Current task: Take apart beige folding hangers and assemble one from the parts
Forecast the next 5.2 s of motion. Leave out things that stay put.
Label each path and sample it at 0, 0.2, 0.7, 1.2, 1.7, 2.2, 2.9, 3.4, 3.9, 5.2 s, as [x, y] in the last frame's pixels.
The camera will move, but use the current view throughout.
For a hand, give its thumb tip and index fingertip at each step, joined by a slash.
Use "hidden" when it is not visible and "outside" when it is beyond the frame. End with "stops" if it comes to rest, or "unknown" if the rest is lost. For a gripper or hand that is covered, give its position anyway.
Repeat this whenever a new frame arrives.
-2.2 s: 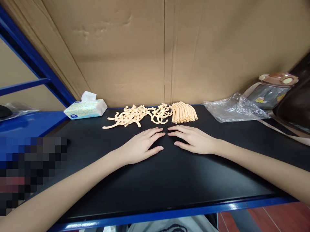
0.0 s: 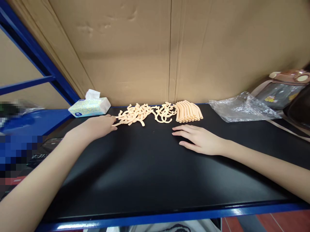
beige S-curved hanger arm: [119, 123] [119, 123] [125, 118] [170, 137] [168, 134] [167, 135] stops
beige S-curved hanger arm: [120, 116] [120, 116] [120, 116] [120, 116] [120, 116] [120, 116] [120, 116] [123, 116] [123, 114] [171, 134]
right hand: [181, 144]/[173, 136] [181, 144]/[173, 136] [182, 144]/[173, 136] [182, 144]/[174, 136] [181, 137]/[177, 130] stops

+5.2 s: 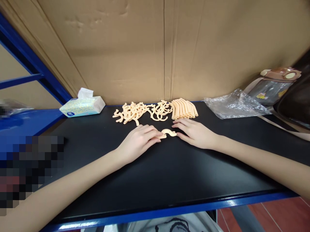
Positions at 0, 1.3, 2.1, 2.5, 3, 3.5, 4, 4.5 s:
beige hanger hook: [164, 119] [164, 119] [164, 119] [164, 119] [164, 119] [161, 117] [165, 120] [163, 100]
left hand: [160, 139]/[164, 137] [157, 138]/[162, 133] [161, 139]/[164, 134] [160, 139]/[163, 135] [159, 140]/[164, 134] [160, 142]/[165, 133] [159, 137]/[161, 122] [159, 137]/[160, 126]
right hand: [178, 134]/[172, 129] [177, 138]/[170, 135] [177, 138]/[169, 133] [177, 129]/[174, 126] [166, 121]/[169, 121] [164, 116]/[165, 117] [172, 119]/[175, 121] [165, 99]/[165, 104]

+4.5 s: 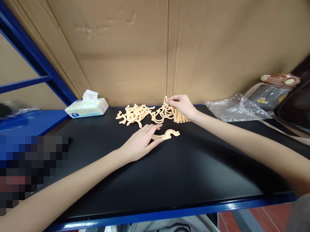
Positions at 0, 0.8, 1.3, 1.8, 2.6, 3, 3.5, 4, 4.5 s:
beige hanger hook: [166, 103] [164, 156] [160, 158] [157, 160] stops
pair of beige curved hanger bars: [195, 111] [195, 111] [195, 111] [195, 111] [195, 111] [195, 111] [198, 111] [199, 110] [205, 106]
left hand: [162, 139]/[163, 128] [156, 131]/[160, 123] [156, 137]/[163, 138] [154, 138]/[165, 136] [158, 139]/[165, 136] stops
right hand: [167, 102]/[168, 107] [177, 164]/[177, 164] [174, 164]/[173, 163] [173, 163]/[172, 163] [182, 131]/[177, 128] [198, 110]/[195, 110] [200, 112]/[200, 115] [204, 112]/[204, 110] [208, 108]/[210, 104]

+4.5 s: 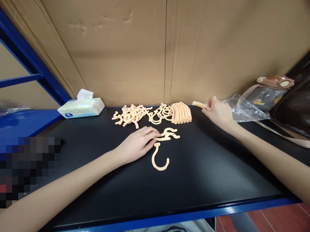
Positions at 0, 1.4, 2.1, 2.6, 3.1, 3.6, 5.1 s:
beige hanger hook: [154, 162] [154, 162] [154, 162] [154, 162] [152, 170] [163, 175] [176, 165]
pair of beige curved hanger bars: [202, 106] [175, 144] [173, 147] [173, 147] [173, 147] [173, 146] [171, 148]
left hand: [155, 141]/[162, 138] [155, 141]/[163, 137] [155, 141]/[163, 139] [153, 141]/[165, 140] [148, 145]/[155, 153] [162, 173]/[157, 161] [156, 162]/[155, 165]
right hand: [206, 108]/[208, 105] [182, 146]/[183, 146] [180, 149]/[181, 148] [180, 149]/[181, 149] [179, 148]/[181, 148] [180, 148]/[181, 148] [174, 151]/[176, 149]

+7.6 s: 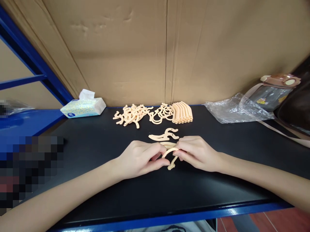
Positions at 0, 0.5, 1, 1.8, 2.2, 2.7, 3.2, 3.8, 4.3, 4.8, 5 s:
beige hanger hook: [172, 150] [171, 147] [169, 159] [169, 149] [184, 148] [182, 147] [176, 147] [174, 143] [173, 136] stops
pair of beige curved hanger bars: [169, 145] [169, 145] [169, 145] [169, 145] [169, 145] [169, 145] [169, 145] [167, 146] [173, 147] [175, 150] [175, 151]
left hand: [167, 160]/[161, 158] [164, 146]/[169, 151] [165, 152]/[164, 160] [164, 159]/[170, 160] [166, 162]/[170, 160] [168, 162]/[168, 163] [169, 162]/[167, 160] [167, 160]/[166, 159] [164, 148]/[168, 145] stops
right hand: [176, 154]/[181, 159] [178, 151]/[174, 155] [175, 159]/[170, 154] [181, 145]/[180, 146] [183, 138]/[181, 138] [180, 142]/[176, 143] [177, 151]/[172, 151] [175, 152]/[173, 151] [174, 145]/[173, 146] stops

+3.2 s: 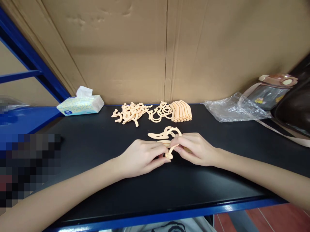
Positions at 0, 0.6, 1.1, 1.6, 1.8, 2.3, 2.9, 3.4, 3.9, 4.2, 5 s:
beige hanger hook: [175, 145] [174, 141] [173, 135] [173, 135] [173, 135] [173, 134] [176, 128] [175, 129] [179, 141] [180, 145] [179, 141]
pair of beige curved hanger bars: [167, 143] [167, 144] [173, 145] [174, 148] [174, 149] [174, 149] [176, 152] [176, 158] [179, 159] stops
left hand: [168, 160]/[166, 159] [167, 158]/[165, 157] [163, 146]/[167, 143] [163, 148]/[168, 144] [162, 148]/[168, 144] [163, 147]/[168, 145] [163, 147]/[167, 145] [163, 149]/[168, 147] [162, 148]/[167, 149] [163, 148]/[167, 150] [160, 148]/[167, 148]
right hand: [177, 149]/[172, 150] [175, 151]/[172, 150] [173, 144]/[172, 144] [173, 145]/[172, 146] [173, 145]/[172, 146] [174, 144]/[173, 146] [176, 135]/[176, 137] [175, 136]/[175, 138] [174, 144]/[175, 147] [175, 149]/[175, 151] [177, 144]/[188, 150]

